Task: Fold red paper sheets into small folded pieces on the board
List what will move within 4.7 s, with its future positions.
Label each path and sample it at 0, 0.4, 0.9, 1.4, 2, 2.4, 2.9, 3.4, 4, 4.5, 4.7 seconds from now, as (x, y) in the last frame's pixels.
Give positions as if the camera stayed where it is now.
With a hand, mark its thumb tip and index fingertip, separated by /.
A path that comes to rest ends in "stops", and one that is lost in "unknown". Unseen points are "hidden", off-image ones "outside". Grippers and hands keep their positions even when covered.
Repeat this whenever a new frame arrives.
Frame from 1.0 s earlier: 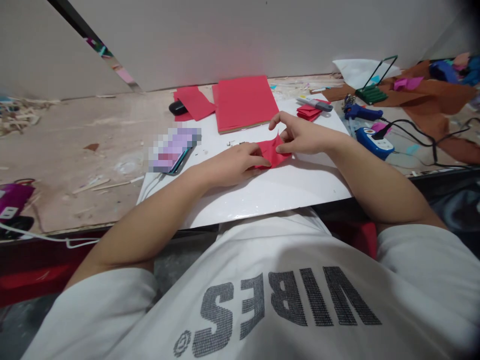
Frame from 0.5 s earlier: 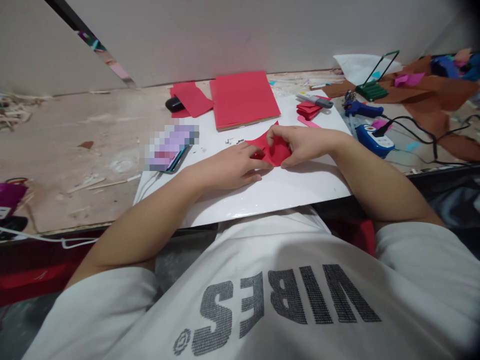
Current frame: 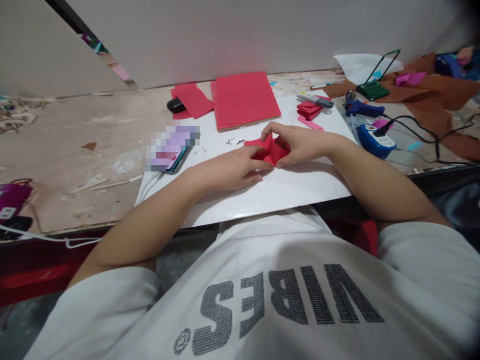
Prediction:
partly folded red paper sheet: (269, 150) (268, 149) (264, 150) (260, 153) (256, 156) (257, 155) (263, 152) (260, 152) stops
left hand: (259, 177)/(271, 174) (259, 177)/(271, 175) (258, 176)/(269, 175) (251, 157)/(255, 146) (249, 148)/(243, 154) (249, 148)/(248, 151) (255, 160)/(260, 158) (257, 163)/(261, 161) (251, 150)/(251, 153) (250, 151)/(251, 155) (252, 151)/(255, 151)
right hand: (277, 169)/(262, 143) (277, 166)/(251, 131) (273, 162)/(248, 124) (269, 162)/(247, 128) (267, 162)/(255, 144) (266, 161)/(263, 153) (265, 163)/(276, 150) (266, 158)/(273, 158) (266, 162)/(273, 155) (267, 164)/(277, 152) (266, 162)/(265, 153)

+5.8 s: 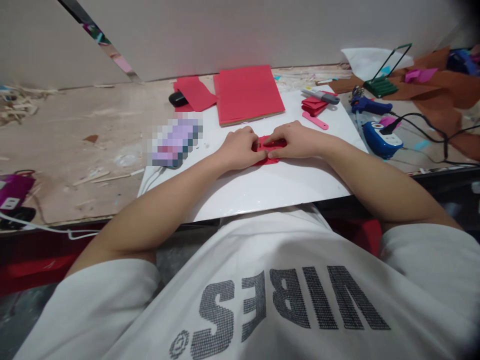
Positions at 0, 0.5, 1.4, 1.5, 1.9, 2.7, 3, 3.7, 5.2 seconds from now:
partly folded red paper sheet: (266, 150) (267, 150) (265, 149) (269, 149) (274, 148) (268, 151) (263, 152) (261, 153) (260, 118)
left hand: (265, 153)/(255, 154) (261, 152)/(257, 149) (246, 153)/(257, 155) (250, 154)/(261, 160) (262, 161)/(271, 166) (254, 152)/(263, 150) (252, 146)/(260, 139) (251, 136)/(244, 120) (258, 135)/(245, 91)
right hand: (267, 156)/(272, 153) (270, 153)/(274, 146) (269, 159)/(265, 137) (270, 161)/(265, 140) (274, 164)/(267, 141) (278, 142)/(283, 140) (273, 155)/(283, 149) (272, 157)/(267, 145) (268, 125)/(269, 120)

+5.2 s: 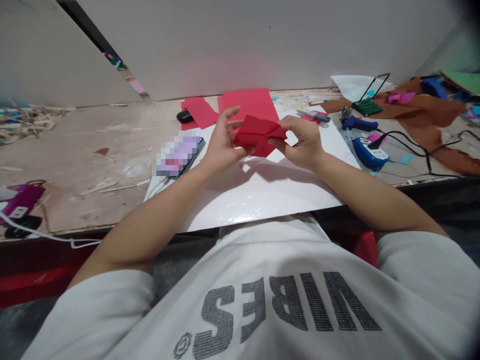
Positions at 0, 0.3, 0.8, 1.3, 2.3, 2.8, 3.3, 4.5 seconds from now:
partly folded red paper sheet: (259, 134) (260, 141) (263, 162) (261, 167) (268, 157) stops
left hand: (258, 149)/(246, 111) (256, 150)/(257, 138) (242, 166)/(253, 163) (258, 159)/(259, 163) (262, 167)/(266, 168) (264, 165)/(262, 167) (265, 166)/(256, 165) (260, 191)/(267, 170)
right hand: (267, 140)/(267, 136) (265, 144)/(268, 137) (280, 165)/(273, 160) (284, 182)/(281, 176) (276, 170)/(282, 166) stops

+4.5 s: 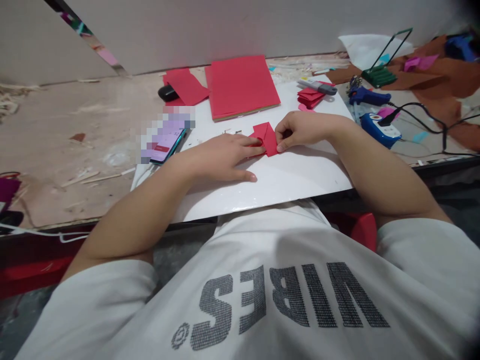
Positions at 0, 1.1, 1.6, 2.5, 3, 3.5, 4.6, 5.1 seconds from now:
left hand: (257, 178)/(265, 154) (258, 151)/(264, 154) (257, 174)/(266, 159) (255, 162)/(259, 162) (257, 154)/(258, 149) (259, 152)/(256, 150) (251, 146)/(256, 147) (263, 150)/(255, 144)
right hand: (271, 157)/(283, 148) (278, 150)/(284, 148) (279, 150)/(283, 149) (274, 155)/(285, 148) (270, 150)/(278, 145) (268, 152)/(278, 145) (273, 149)/(280, 145) (274, 149)/(279, 145)

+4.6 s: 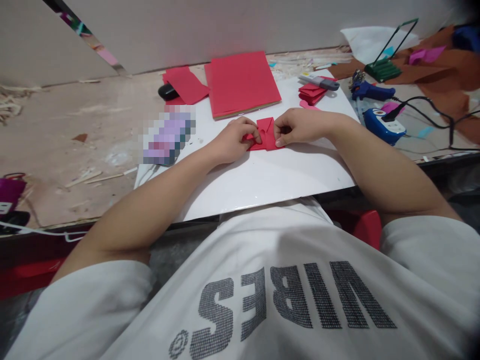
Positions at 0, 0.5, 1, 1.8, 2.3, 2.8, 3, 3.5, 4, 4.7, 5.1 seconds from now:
left hand: (252, 144)/(257, 145) (264, 147)/(256, 142) (262, 147)/(257, 142) (254, 147)/(258, 147) (254, 145)/(262, 138) (256, 144)/(262, 129) (255, 144)/(263, 134) (256, 144)/(264, 136) (256, 144)/(265, 140) (257, 144)/(264, 140) (260, 150)/(262, 141)
right hand: (275, 147)/(282, 143) (275, 147)/(281, 143) (269, 148)/(281, 143) (265, 140)/(267, 142) (263, 140)/(268, 138) (265, 136)/(264, 137) (265, 138)/(264, 139) (263, 142)/(268, 145) (264, 141)/(267, 141) (277, 152)/(281, 140) (274, 153)/(265, 138)

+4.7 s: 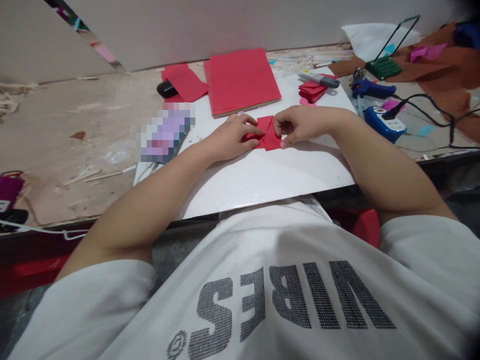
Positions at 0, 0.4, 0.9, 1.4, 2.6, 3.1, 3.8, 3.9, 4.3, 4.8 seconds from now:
partly folded red paper sheet: (266, 133) (266, 133) (262, 116) (269, 117) (260, 107) (262, 115) (256, 106) (257, 107) (256, 111) (258, 120)
left hand: (256, 142)/(264, 138) (259, 148)/(262, 139) (257, 114)/(265, 111) (266, 110)/(271, 107) (251, 108)/(251, 116) (255, 113)/(251, 123) (256, 116)/(255, 118) (257, 118)/(256, 119) (249, 117)/(252, 119) (256, 112)/(244, 116)
right hand: (276, 151)/(281, 138) (273, 152)/(265, 136) (262, 108)/(260, 111) (267, 91)/(262, 101) (263, 104)/(260, 104) (261, 118)/(259, 107) (268, 110)/(261, 106) (266, 111)/(261, 106) (260, 123)/(257, 102) (261, 108)/(260, 110)

